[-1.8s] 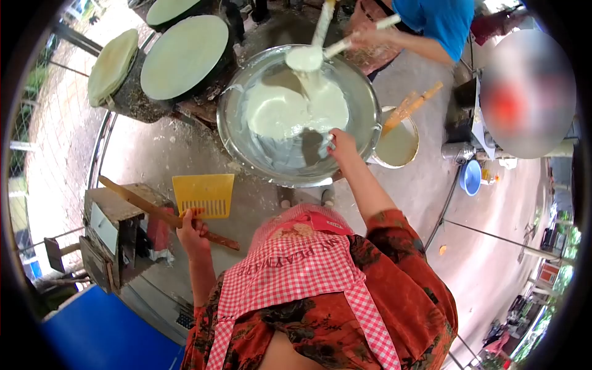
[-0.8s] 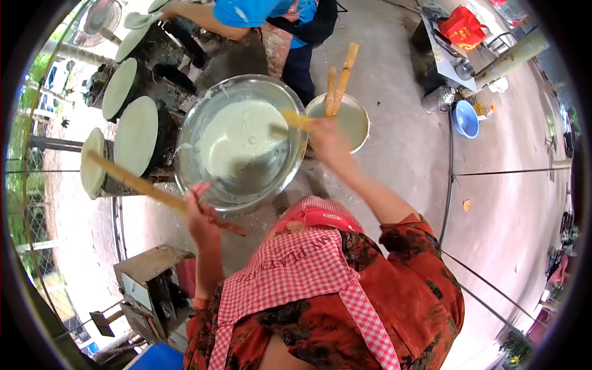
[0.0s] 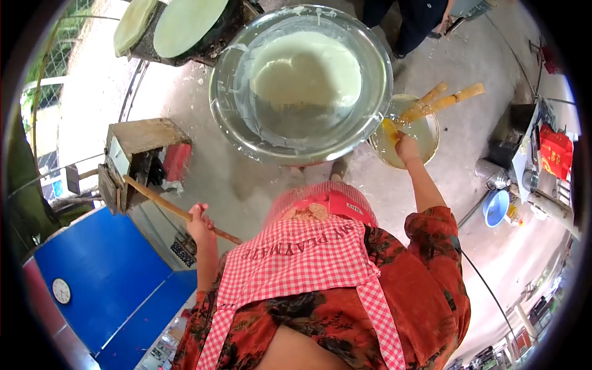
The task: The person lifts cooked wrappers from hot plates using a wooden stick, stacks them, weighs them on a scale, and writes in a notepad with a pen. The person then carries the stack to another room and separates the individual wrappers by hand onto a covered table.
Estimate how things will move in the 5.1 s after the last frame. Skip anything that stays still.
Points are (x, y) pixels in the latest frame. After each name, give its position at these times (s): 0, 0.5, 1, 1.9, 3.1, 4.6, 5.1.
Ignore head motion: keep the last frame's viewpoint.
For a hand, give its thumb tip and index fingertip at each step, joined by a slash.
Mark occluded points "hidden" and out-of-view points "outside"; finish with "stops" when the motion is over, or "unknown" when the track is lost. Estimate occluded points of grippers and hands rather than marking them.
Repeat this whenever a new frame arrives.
long wooden stick: (180, 212) (187, 191) (178, 168) (176, 164) (175, 164) (175, 177) (188, 184)
yellow plastic scraper: (390, 130) (406, 127) (411, 144) (436, 154) (402, 132) hidden (388, 145)
left hand: (196, 206)/(198, 205) (204, 188)/(205, 186) (195, 170)/(196, 168) (193, 168)/(194, 166) (203, 176)/(205, 176) (193, 182)/(195, 183) (208, 193)/(209, 194)
right hand: (400, 143)/(396, 135) (414, 149)/(410, 139) (408, 163)/(407, 158) (443, 163)/(444, 158) (416, 149)/(415, 138) (290, 65)/(285, 72) (392, 141)/(394, 146)

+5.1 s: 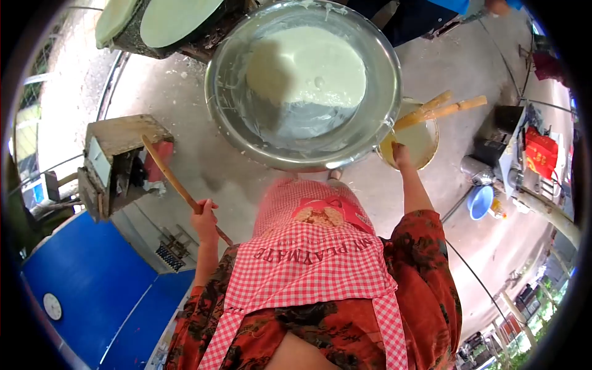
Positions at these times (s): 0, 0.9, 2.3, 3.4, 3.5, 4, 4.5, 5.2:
long wooden stick: (184, 193) (226, 224) (529, 203) (543, 75) (540, 64) hidden hidden hidden
yellow plastic scraper: (388, 146) (397, 138) (397, 138) (397, 138) (397, 138) (397, 138) (397, 138) hidden
left hand: (208, 202)/(208, 203) (253, 230)/(254, 231) (526, 233)/(521, 231) (535, 106)/(531, 102) (529, 97)/(526, 96) (531, 56)/(531, 62) (538, 76)/(538, 73) (529, 58)/(528, 56)
right hand: (393, 142)/(394, 147) (410, 179)/(410, 165) (502, 243)/(503, 235) (548, 108)/(548, 111) (546, 96)/(546, 100) (542, 63)/(542, 66) (541, 58)/(541, 62) (537, 48)/(537, 51)

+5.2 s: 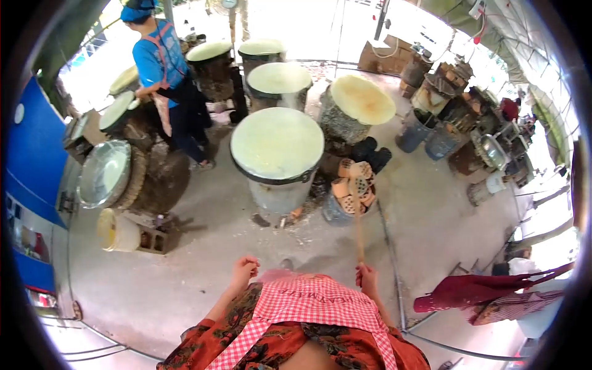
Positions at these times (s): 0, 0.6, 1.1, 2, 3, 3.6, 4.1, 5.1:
long wooden stick: (359, 229) (370, 204) (400, 174) (420, 153) (405, 128) (387, 106) hidden hidden
stack of cooked wrappers: (363, 99) (363, 99) (363, 99) (363, 99) (365, 95) (361, 90) (356, 101) (346, 120)
left hand: (254, 264)/(255, 261) (275, 239)/(275, 236) (343, 179)/(347, 183) (379, 122)/(380, 131) (380, 96)/(377, 99) (380, 87)/(376, 90) (378, 103)/(375, 105) (393, 151)/(378, 149)
right hand: (361, 264)/(357, 269) (369, 239)/(372, 243) (405, 204)/(406, 208) (436, 174)/(439, 177) (432, 139)/(434, 139) (407, 111)/(407, 111) (392, 102)/(392, 102) (409, 108)/(407, 104)

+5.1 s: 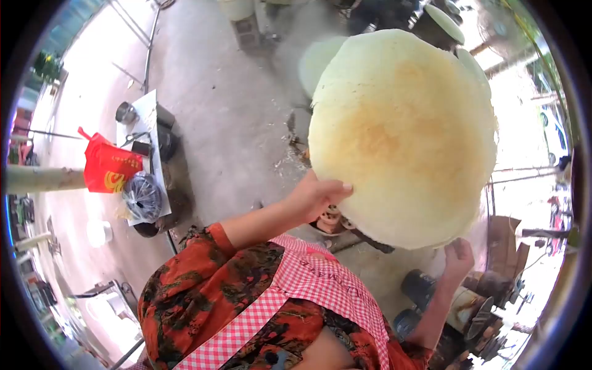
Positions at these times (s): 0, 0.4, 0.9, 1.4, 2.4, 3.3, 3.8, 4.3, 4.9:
long wooden stick: hidden hidden (196, 34) (170, 9) outside outside outside outside outside
stack of cooked wrappers: (402, 139) (197, 81) (141, 37) (130, 15) outside outside outside outside outside
left hand: (345, 187)/(350, 168) (148, 129)/(156, 116) (118, 78)/(122, 76) (116, 36)/(116, 38) outside outside outside outside outside
right hand: (447, 245)/(453, 239) (270, 129)/(274, 125) (191, 37)/(197, 36) (165, 11)/(169, 12) outside outside outside outside outside

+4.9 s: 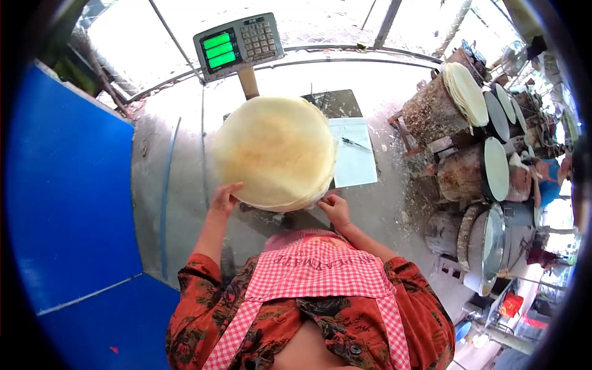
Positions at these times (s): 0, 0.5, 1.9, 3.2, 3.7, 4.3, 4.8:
long wooden stick: (372, 204) (344, 215) (424, 196) (479, 194) (485, 207) (492, 218) (503, 210)
stack of cooked wrappers: (275, 153) (270, 152) (318, 170) stops
left hand: (240, 184)/(239, 175) (228, 180)/(229, 171) (386, 182)/(386, 180) (411, 69)/(408, 73) (439, 92)/(435, 94) (464, 160)/(459, 162) (465, 161)/(462, 164)
right hand: (319, 203)/(324, 203) (370, 247)/(376, 245) (429, 235)/(430, 236) (464, 202)/(456, 208) (470, 213)/(462, 219) (482, 235)/(476, 241) (497, 225)/(493, 231)

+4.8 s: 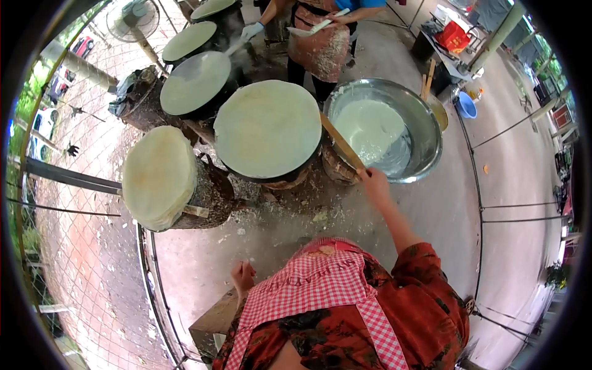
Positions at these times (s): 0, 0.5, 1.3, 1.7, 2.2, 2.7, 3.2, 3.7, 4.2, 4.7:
long wooden stick: (338, 139) (324, 110) (319, 98) (286, 101) (329, 128) (322, 213) (227, 354) outside outside (231, 289)
single thin round wrapper: (268, 129) (268, 127) (275, 129) (272, 134) (230, 145) (253, 238) outside outside outside outside
left hand: (245, 260)/(249, 269) (267, 209)/(266, 212) (282, 78)/(285, 80) (271, 78)/(278, 79) (203, 111)/(211, 105) (202, 287)/(206, 291) outside outside outside outside
right hand: (359, 171)/(367, 175) (333, 117)/(341, 118) (350, 108)/(356, 107) (332, 112)/(335, 112) (373, 123)/(378, 125) (348, 205)/(353, 209) (244, 349)/(250, 348) outside outside/(244, 369) (282, 292)/(287, 291)

